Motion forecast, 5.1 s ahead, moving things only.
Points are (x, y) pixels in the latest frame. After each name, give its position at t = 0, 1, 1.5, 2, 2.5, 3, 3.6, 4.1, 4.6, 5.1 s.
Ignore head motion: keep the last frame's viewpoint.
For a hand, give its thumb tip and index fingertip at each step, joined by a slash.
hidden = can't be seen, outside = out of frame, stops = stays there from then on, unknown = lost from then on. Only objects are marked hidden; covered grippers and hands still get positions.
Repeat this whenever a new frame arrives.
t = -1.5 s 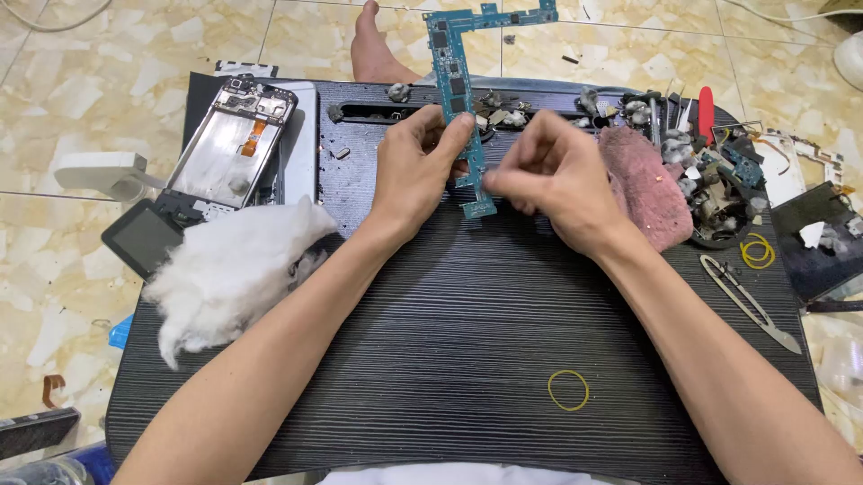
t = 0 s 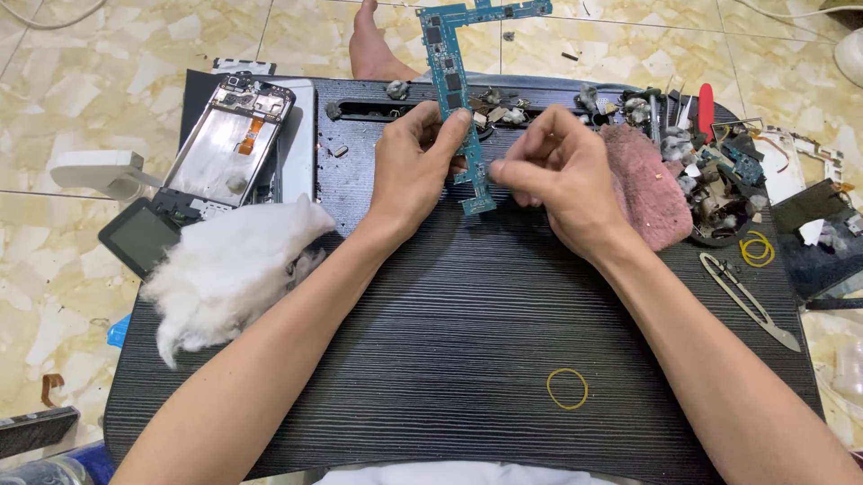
right hand: (486, 168)/(526, 150) (477, 184)/(510, 165) (482, 182)/(511, 163) (501, 150)/(533, 141) (484, 180)/(514, 164) (490, 171)/(522, 158) (489, 172)/(513, 162) (484, 181)/(506, 169) stops

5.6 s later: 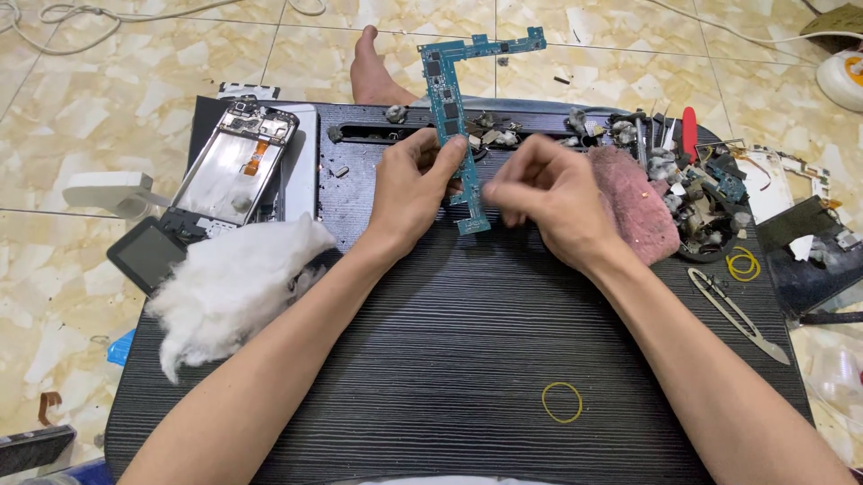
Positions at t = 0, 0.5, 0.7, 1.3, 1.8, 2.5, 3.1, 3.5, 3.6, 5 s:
right hand: (481, 192)/(506, 182) (484, 180)/(516, 176) (479, 196)/(504, 183) (482, 194)/(482, 174) (478, 198)/(485, 179) (481, 190)/(492, 174) (477, 195)/(488, 178) (484, 187)/(497, 171) stops

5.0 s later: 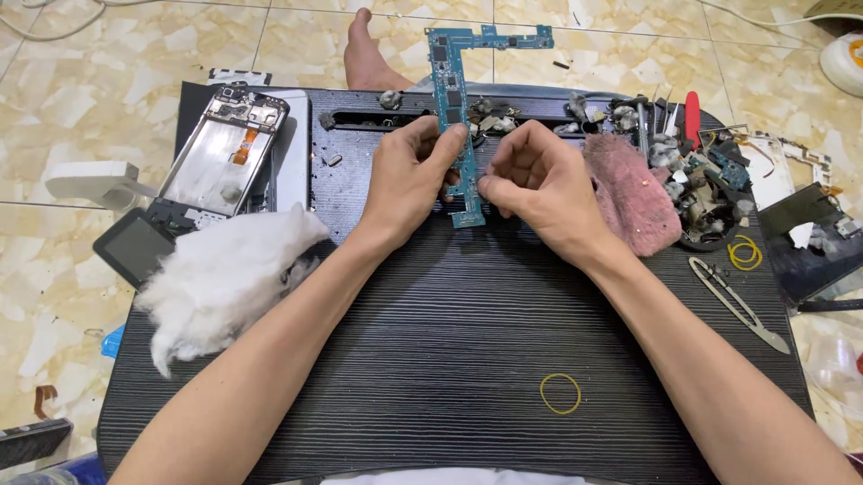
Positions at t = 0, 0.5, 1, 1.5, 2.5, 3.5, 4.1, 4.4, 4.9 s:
teal L-shaped circuit board: (454, 106) (455, 107) (453, 106) (455, 105) (459, 109) (458, 107) (469, 114) stops
left hand: (458, 128)/(460, 151) (456, 129)/(458, 150) (459, 127)/(460, 150) (458, 127)/(457, 150) (463, 131)/(462, 152) (456, 127)/(458, 144) (466, 132)/(467, 155) (475, 130)/(473, 162) (477, 134)/(473, 163)
right hand: (484, 186)/(494, 160) (479, 185)/(503, 156) (483, 172)/(508, 151) (481, 176)/(504, 158) (482, 169)/(506, 156) (474, 183)/(504, 164) (476, 178)/(506, 166) (488, 160)/(511, 155) (490, 160)/(513, 155)

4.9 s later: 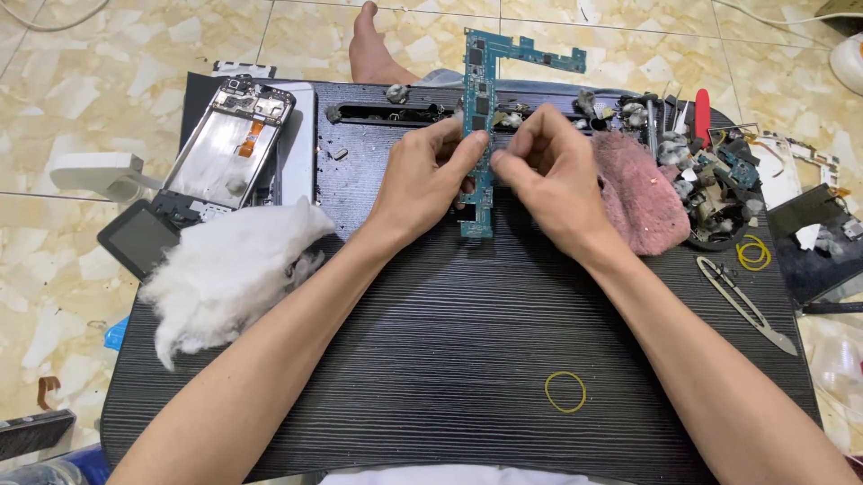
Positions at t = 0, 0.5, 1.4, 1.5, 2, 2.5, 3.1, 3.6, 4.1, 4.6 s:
teal L-shaped circuit board: (480, 115) (479, 111) (479, 103) (479, 99) (480, 95) (482, 87) (480, 89) (474, 100) (464, 100) (466, 102)
left hand: (484, 130)/(480, 158) (478, 128)/(480, 152) (483, 120)/(485, 135) (484, 118)/(485, 135) (482, 117)/(480, 135) (483, 113)/(484, 140) (485, 116)/(482, 137) (479, 122)/(476, 139) (477, 123)/(472, 140) (467, 125)/(467, 136)
right hand: (497, 156)/(520, 152) (494, 155)/(519, 150) (496, 150)/(518, 145) (496, 148)/(517, 145) (497, 147)/(520, 141) (502, 145)/(527, 137) (500, 139)/(525, 134) (493, 141)/(502, 130) (523, 115)/(510, 108) (516, 125)/(541, 116)

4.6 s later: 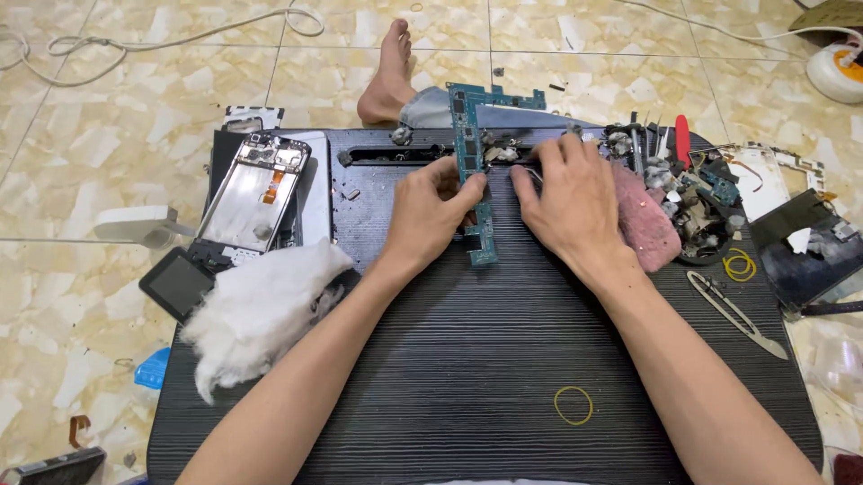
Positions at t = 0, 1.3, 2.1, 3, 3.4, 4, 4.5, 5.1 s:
teal L-shaped circuit board: (471, 155) (489, 148) (473, 151) (465, 148) (466, 147) (481, 149) stops
left hand: (473, 176)/(473, 183) (505, 164)/(498, 178) (485, 171)/(474, 186) (474, 167)/(474, 180) (475, 167)/(475, 174) (471, 155)/(478, 187) (464, 158)/(470, 165) (466, 158)/(471, 163)
right hand: (516, 171)/(538, 161) (524, 162)/(540, 148) (504, 165)/(527, 155) (511, 147)/(518, 137) (485, 183)/(484, 184) (490, 178)/(488, 186) (482, 191)/(485, 201) (487, 191)/(486, 200)

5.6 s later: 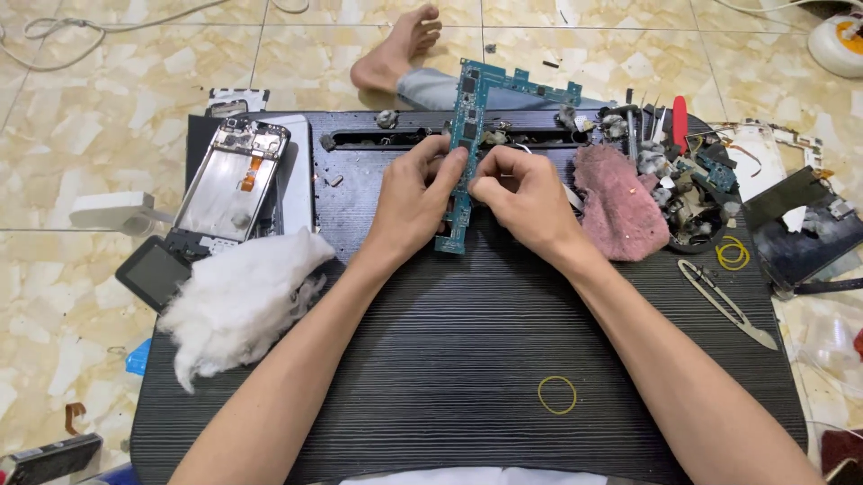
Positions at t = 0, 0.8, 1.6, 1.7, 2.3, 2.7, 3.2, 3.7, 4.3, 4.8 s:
right hand: (477, 181)/(474, 185) (475, 180)/(473, 181) (471, 193)/(469, 202) (472, 187)/(469, 196) (469, 192)/(467, 200) (469, 195)/(468, 202) (469, 195)/(469, 204) (471, 195)/(469, 203) (467, 187)/(466, 196) (469, 182)/(469, 193)

